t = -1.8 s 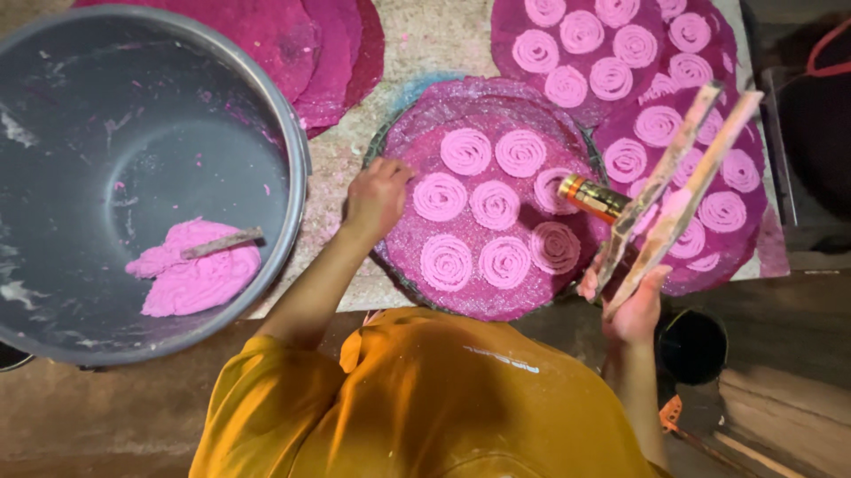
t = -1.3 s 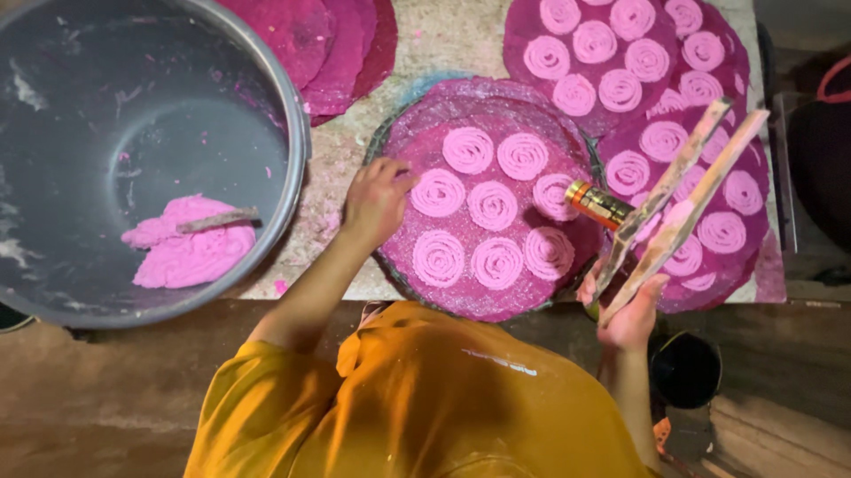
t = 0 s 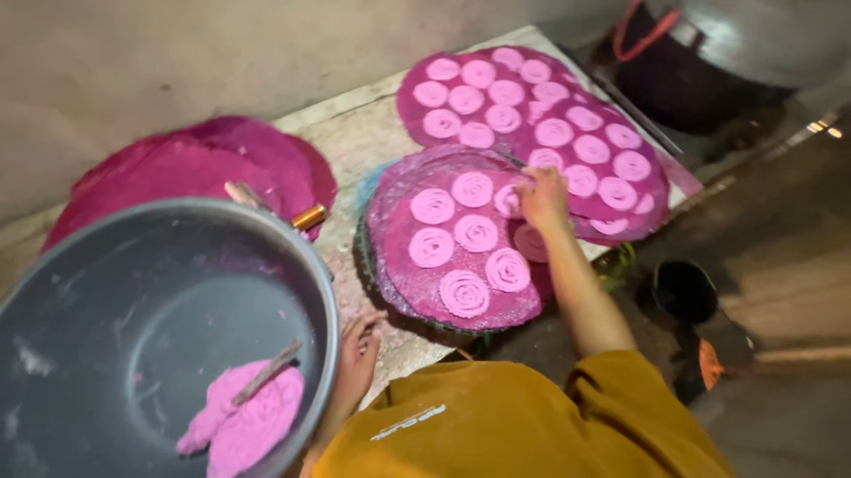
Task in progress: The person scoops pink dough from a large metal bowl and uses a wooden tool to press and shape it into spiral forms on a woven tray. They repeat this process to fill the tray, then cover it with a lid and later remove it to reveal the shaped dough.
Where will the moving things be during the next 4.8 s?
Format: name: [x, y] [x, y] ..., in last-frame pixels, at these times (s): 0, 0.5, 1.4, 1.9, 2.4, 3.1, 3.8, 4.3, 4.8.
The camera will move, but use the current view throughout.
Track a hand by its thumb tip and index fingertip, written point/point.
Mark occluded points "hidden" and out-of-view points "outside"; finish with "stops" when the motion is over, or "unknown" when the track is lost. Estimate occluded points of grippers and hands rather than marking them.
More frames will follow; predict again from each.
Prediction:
pink mesh sheet with pale dough spirals: [475, 235] [472, 245] [611, 96] stops
domed metal lid: [771, 27] [771, 27] [771, 27] [771, 27] outside outside outside outside outside
left hand: [376, 333]/[381, 314] [404, 297]/[394, 276] [671, 204]/[675, 186] [660, 164]/[661, 160] [717, 127]/[715, 120] [801, 78]/[796, 89] [796, 75]/[791, 88] [777, 76]/[771, 88] [770, 75]/[762, 87]
right hand: [518, 182]/[523, 170] [546, 206]/[551, 198] [696, 214]/[694, 206] [812, 8]/outside outside outside outside outside outside

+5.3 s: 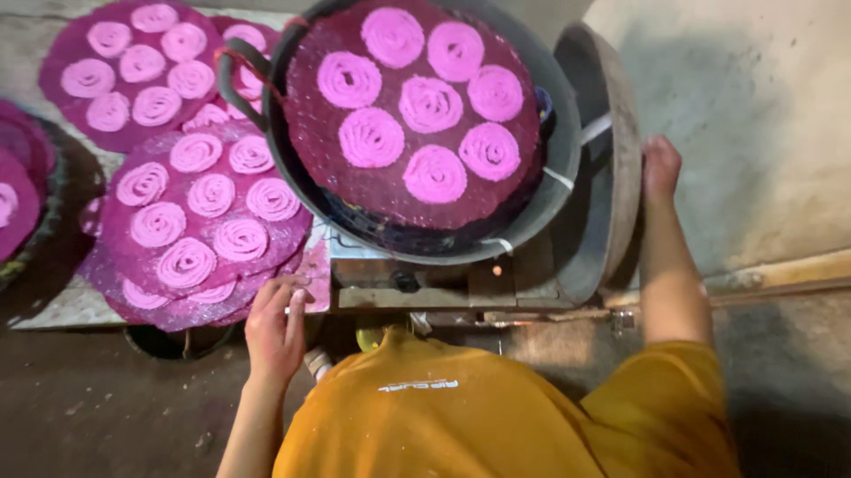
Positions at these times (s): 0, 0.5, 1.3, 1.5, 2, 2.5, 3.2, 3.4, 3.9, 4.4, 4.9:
domed metal lid: [601, 166] [572, 244] [572, 244] [572, 244] [572, 244] hidden hidden hidden hidden hidden hidden
steamer rack with string handles: [415, 133] [415, 133] [371, 210] [377, 202] [289, 203] outside outside outside hidden outside outside
red mesh sheet with pink spirals: [425, 106] [425, 106] [387, 161] [392, 154] [279, 79] outside outside outside outside outside outside
left hand: [299, 291]/[306, 296] [251, 219]/[275, 214] outside/[244, 7] [242, 2]/outside outside unknown
right hand: [648, 136]/[644, 149] [632, 323]/[639, 320] [544, 148]/[551, 118] [531, 119]/[538, 94] outside outside outside outside outside outside outside

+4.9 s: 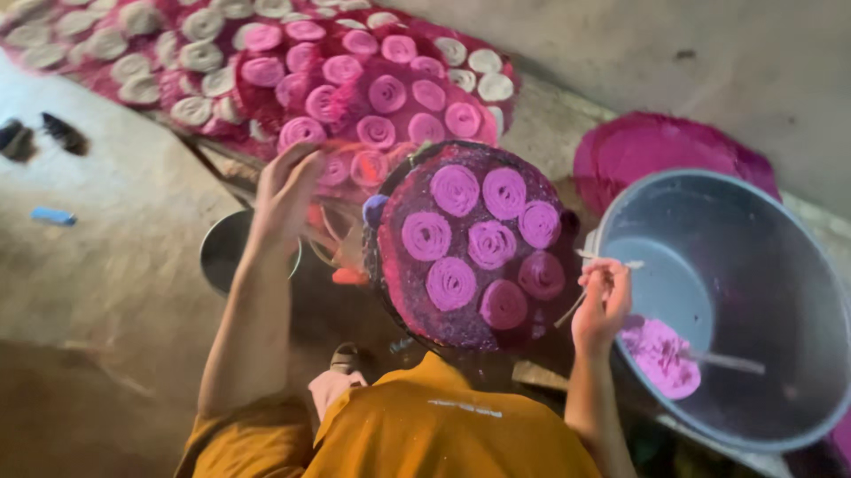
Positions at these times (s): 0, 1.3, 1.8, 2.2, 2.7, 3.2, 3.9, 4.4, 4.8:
red mesh sheet with pink spirals: [487, 244] [505, 265] [304, 66] [192, 81] stops
black woven tray with thin green twine: hidden hidden [445, 215] [445, 215] [507, 276] [472, 262] [694, 205] [706, 234] [706, 234]
small yellow cup: hidden hidden hidden hidden hidden hidden [452, 317] [452, 317] [491, 320]
small dark blue cup: [376, 210] hidden [414, 257] [414, 257] [414, 257] [414, 257] [414, 257] [435, 207] [402, 223]
left hand: [311, 166]/[322, 160] [439, 164]/[437, 159] outside [149, 87]/[152, 78] [429, 214]/[436, 193] [394, 186]/[402, 178] [408, 228]/[420, 182] [423, 221]/[440, 170] [396, 236]/[414, 186]
right hand: [600, 276]/[594, 271] [592, 291]/[592, 299] [346, 26]/[351, 24] [349, 118]/[351, 100] [590, 396]/[606, 401] [547, 359]/[549, 353] [605, 251]/[620, 244] [538, 266]/[558, 246] [479, 311]/[502, 295]

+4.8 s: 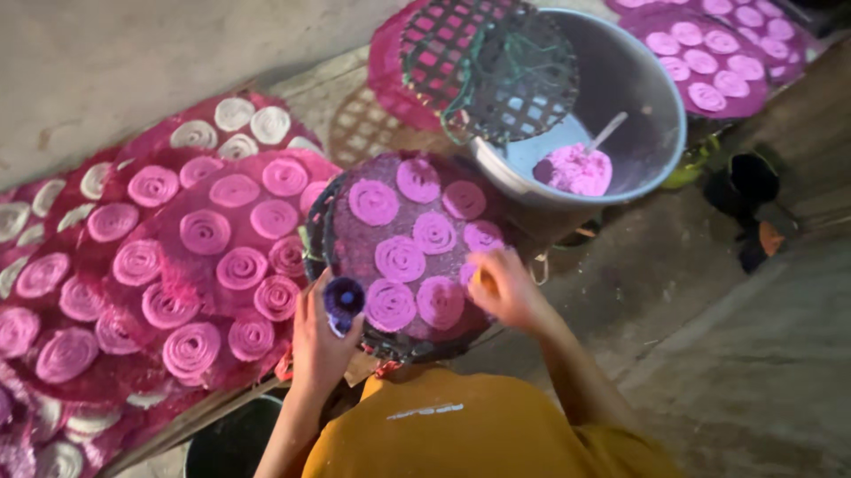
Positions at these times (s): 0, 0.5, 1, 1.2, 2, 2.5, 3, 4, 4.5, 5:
red mesh sheet with pink spirals: [423, 243] [423, 243] [423, 243] [423, 243] [429, 247] [239, 243] outside stops
black woven tray: hidden hidden hidden hidden hidden [241, 381] [241, 381] [440, 95] [461, 77] [461, 77]
small yellow cup: [481, 280] [394, 240] [432, 135] [388, 138] stops
small dark blue cup: [343, 299] [378, 248] [416, 162] [428, 136] stops
small blue cup: hidden hidden hidden hidden hidden hidden hidden [427, 294] [427, 294] [445, 269]
left hand: [360, 316]/[326, 269] [405, 290]/[337, 234] [364, 288]/[341, 273] [360, 277]/[344, 271] [360, 271]/[353, 237] [78, 314]/[38, 276] outside [301, 335]/[267, 293] [311, 340]/[267, 294] [310, 337]/[254, 296]
right hand: [470, 285]/[470, 258] [388, 267]/[371, 234] [429, 150]/[449, 121] [498, 216]/[502, 196] [496, 217]/[497, 216] [280, 180]/[284, 178] [293, 223]/[291, 202] [511, 131]/[519, 115] [383, 167]/[385, 158] [443, 274]/[440, 242]

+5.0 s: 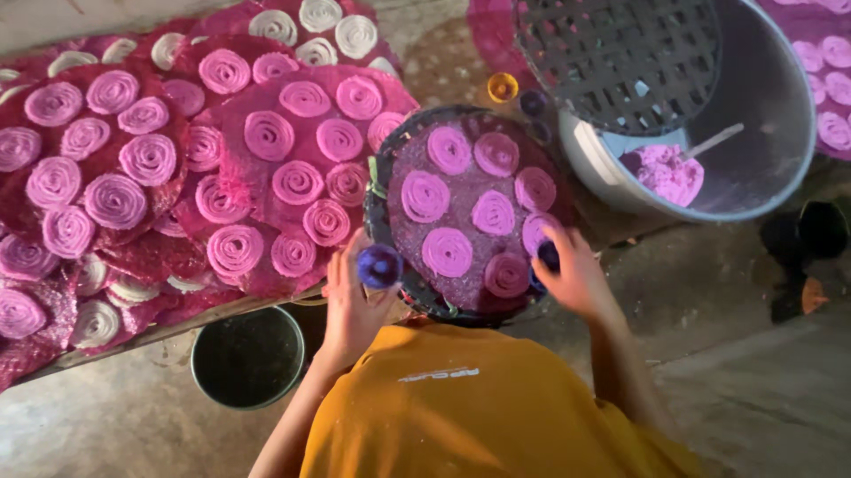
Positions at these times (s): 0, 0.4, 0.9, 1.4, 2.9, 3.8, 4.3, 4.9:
black woven tray with thick green cord: hidden hidden hidden hidden [442, 242] [434, 232] [645, 42] [606, 64]
small indigo cup: [379, 266] [461, 253] [513, 93] [520, 98] stops
small blue cup: [547, 258] [500, 257] [515, 102] [523, 108] stops
left hand: [398, 285]/[359, 229] [457, 279]/[464, 215] [356, 281]/[330, 251] [391, 169]/[384, 152] outside [316, 243]/[297, 224] [319, 254]/[306, 229] [270, 278]/[250, 254]
right hand: [536, 260]/[545, 227] [491, 283]/[508, 235] [491, 93]/[538, 62] [552, 218]/[565, 200] [469, 207]/[471, 193] [568, 235]/[560, 231] [720, 120]/[735, 118] [522, 176]/[534, 144]

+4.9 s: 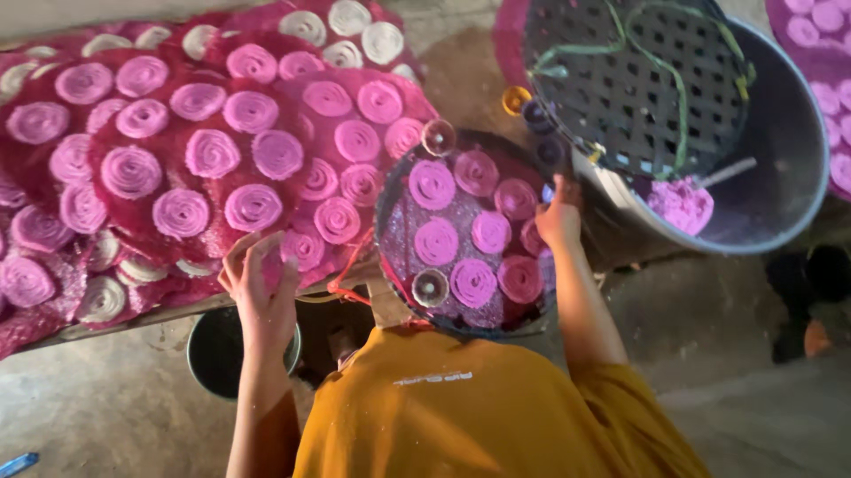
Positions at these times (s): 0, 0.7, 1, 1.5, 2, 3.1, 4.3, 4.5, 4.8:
red mesh sheet with pink spirals: [481, 235] [481, 235] [481, 235] [481, 235] [481, 235] [484, 230] [140, 117] stops
black woven tray: hidden hidden hidden hidden hidden hidden [454, 230] [460, 238] [391, 200]
small purple cup: [551, 194] [438, 170] [434, 296] [492, 196] [540, 115] [492, 114] stops
small copper cup: [437, 137] [418, 175] [421, 250] hidden hidden [498, 114] stops
small silver cup: [429, 287] [429, 287] [432, 301] hidden hidden [508, 114] stops
left hand: [296, 265]/[280, 240] [256, 279]/[240, 257] [328, 266]/[320, 245] [357, 277]/[353, 254] [376, 289]/[371, 268] [397, 253]/[394, 244] [357, 244]/[353, 220] [357, 243]/[352, 221] [243, 197]/[239, 163]
right hand: [537, 194]/[551, 164] [420, 184]/[434, 151] [418, 313]/[425, 259] [410, 268]/[399, 236] [521, 115]/[552, 99] [549, 183]/[553, 181] [533, 249]/[550, 241] [565, 246]/[572, 236] [552, 229]/[557, 200]

